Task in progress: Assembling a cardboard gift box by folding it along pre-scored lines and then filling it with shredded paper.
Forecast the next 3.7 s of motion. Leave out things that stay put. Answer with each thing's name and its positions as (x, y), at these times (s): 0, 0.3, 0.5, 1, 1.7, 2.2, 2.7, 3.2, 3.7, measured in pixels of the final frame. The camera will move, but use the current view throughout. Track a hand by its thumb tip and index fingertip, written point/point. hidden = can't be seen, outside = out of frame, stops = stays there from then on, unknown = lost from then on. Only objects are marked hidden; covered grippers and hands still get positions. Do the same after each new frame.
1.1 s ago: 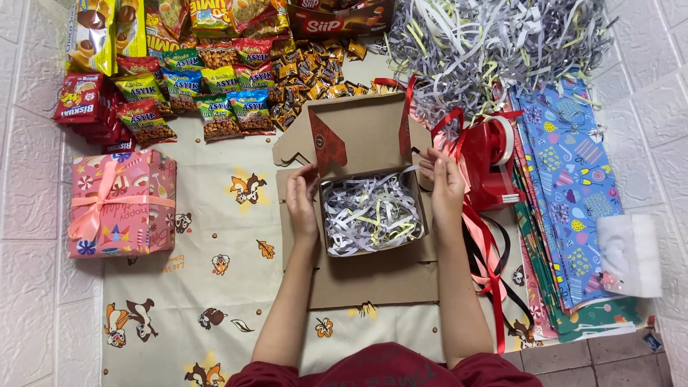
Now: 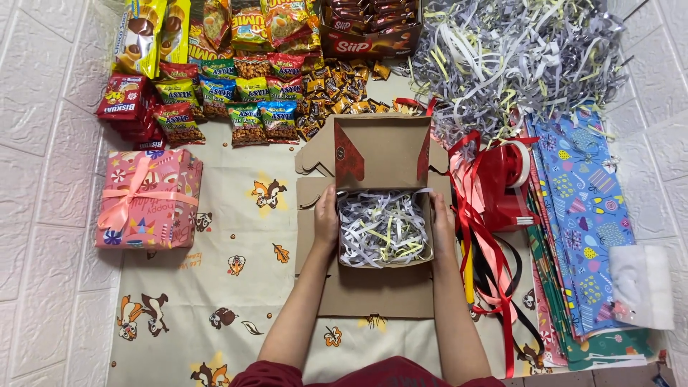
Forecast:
yellow noodle snack packet: (287, 18) (287, 18) (287, 18) (287, 18) (287, 18) (287, 18) (287, 18) (280, 7) (286, 0)
left hand: (326, 191)/(342, 187) (325, 191)/(340, 188) (326, 190)/(342, 187) (328, 196)/(332, 181) (303, 208)/(314, 202) (305, 192)/(319, 182) (271, 77)/(274, 52) (274, 50)/(262, 23) (272, 34)/outside
right hand: (441, 199)/(427, 193) (436, 199)/(428, 193) (436, 199)/(428, 192) (441, 198)/(430, 188) (460, 212)/(452, 197) (474, 199)/(468, 181) (343, 39)/(335, 21) (300, 29)/(308, 6) outside

